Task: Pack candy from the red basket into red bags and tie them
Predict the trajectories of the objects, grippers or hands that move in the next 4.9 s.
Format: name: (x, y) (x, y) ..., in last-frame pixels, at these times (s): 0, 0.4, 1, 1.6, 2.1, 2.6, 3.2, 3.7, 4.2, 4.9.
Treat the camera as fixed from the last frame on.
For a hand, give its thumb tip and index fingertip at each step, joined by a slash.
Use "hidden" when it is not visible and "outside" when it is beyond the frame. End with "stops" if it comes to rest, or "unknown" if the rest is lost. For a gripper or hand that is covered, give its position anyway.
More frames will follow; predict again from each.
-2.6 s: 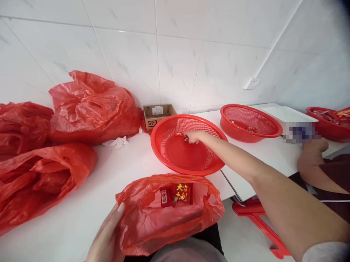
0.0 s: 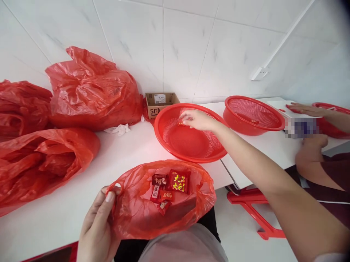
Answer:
small red plastic bag: (163, 199) (161, 199) (158, 199) (142, 209) (117, 191) (149, 201) (142, 197) (152, 193) (145, 171) (162, 187)
small orange-red candy: (181, 123) (181, 128) (166, 190) hidden hidden hidden hidden hidden hidden hidden
right hand: (185, 123)/(180, 119) (179, 132)/(179, 129) (170, 191)/(162, 184) (201, 146)/(196, 152) (200, 142)/(201, 150) (137, 164)/(112, 161) (151, 164)/(140, 156) (145, 161)/(146, 167) (167, 130)/(177, 137) (128, 161)/(137, 153)

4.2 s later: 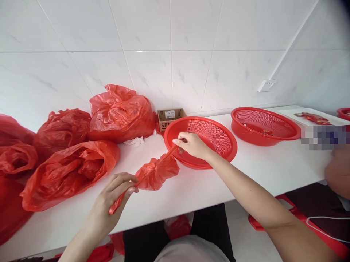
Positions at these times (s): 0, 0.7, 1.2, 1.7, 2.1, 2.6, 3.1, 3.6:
small red plastic bag: (156, 173) (169, 186) (161, 192) (156, 190) (157, 194) (161, 194) (167, 197) (165, 201)
left hand: (132, 189)/(135, 193) (161, 172)/(160, 182) (156, 174)/(159, 171) (161, 183)/(160, 181) (152, 179)/(149, 179) (158, 180)/(154, 180) (156, 182)/(157, 173) (154, 184)/(162, 177)
right hand: (174, 140)/(183, 146) (144, 162)/(150, 158) (160, 165)/(162, 161) (155, 192)/(152, 172) (158, 187)/(160, 185) (163, 185)/(164, 182) (163, 177)/(160, 176) (165, 180)/(167, 183)

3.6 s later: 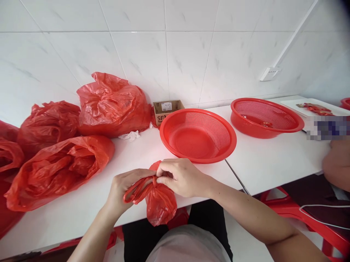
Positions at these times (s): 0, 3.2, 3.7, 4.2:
red plastic basket: (198, 136) (198, 136) (198, 136) (240, 121)
red plastic basket: (266, 118) (269, 115) (273, 84) (200, 158)
right hand: (159, 178)/(161, 181) (262, 131)/(261, 127) (270, 120)/(262, 116) (239, 180)/(220, 184)

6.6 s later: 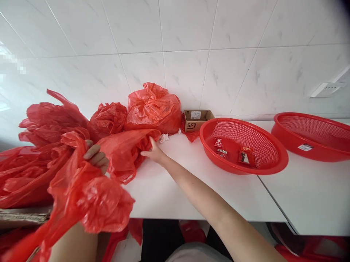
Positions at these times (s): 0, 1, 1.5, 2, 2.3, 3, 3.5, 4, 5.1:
small red plastic bag: hidden (169, 180) (169, 181) (184, 181) (191, 183) (209, 192) (206, 191) (212, 196) (204, 190)
pair of red candy packets: (221, 154) (221, 154) (221, 154) (221, 154) (221, 154) (221, 154) (221, 154) (221, 154) (206, 178)

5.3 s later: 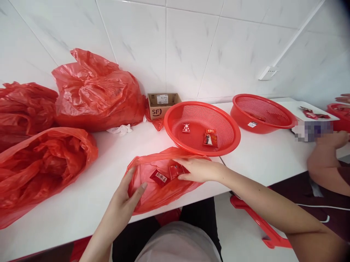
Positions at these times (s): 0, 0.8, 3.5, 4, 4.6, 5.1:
small red plastic bag: (164, 182) (167, 182) (128, 190) (107, 191) (144, 187) (122, 187)
red and orange snack packet: (211, 138) (211, 142) (149, 179) hidden hidden hidden
left hand: (145, 180)/(135, 165) (140, 191)/(136, 171) unknown
right hand: (179, 178)/(171, 160) (207, 150)/(203, 138) (185, 153)/(174, 149) (196, 128)/(190, 108) (120, 142)/(110, 125) (116, 190)/(108, 173)

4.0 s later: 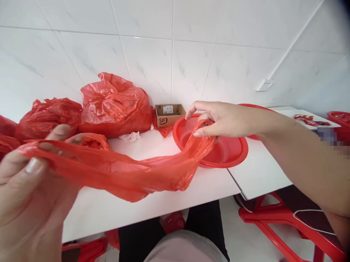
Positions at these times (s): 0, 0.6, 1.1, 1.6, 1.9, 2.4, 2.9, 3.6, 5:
small red plastic bag: (134, 175) (159, 176) (146, 170) (159, 176) (158, 175) (160, 166) (166, 190) (156, 180) (164, 184)
right hand: (198, 130)/(193, 115) (144, 139)/(137, 127) (146, 167)/(142, 156) (152, 145)/(143, 141) (155, 150)/(159, 152) (178, 137)/(184, 140) (143, 143)/(149, 142) (157, 177)/(157, 177) (167, 179)/(160, 169)

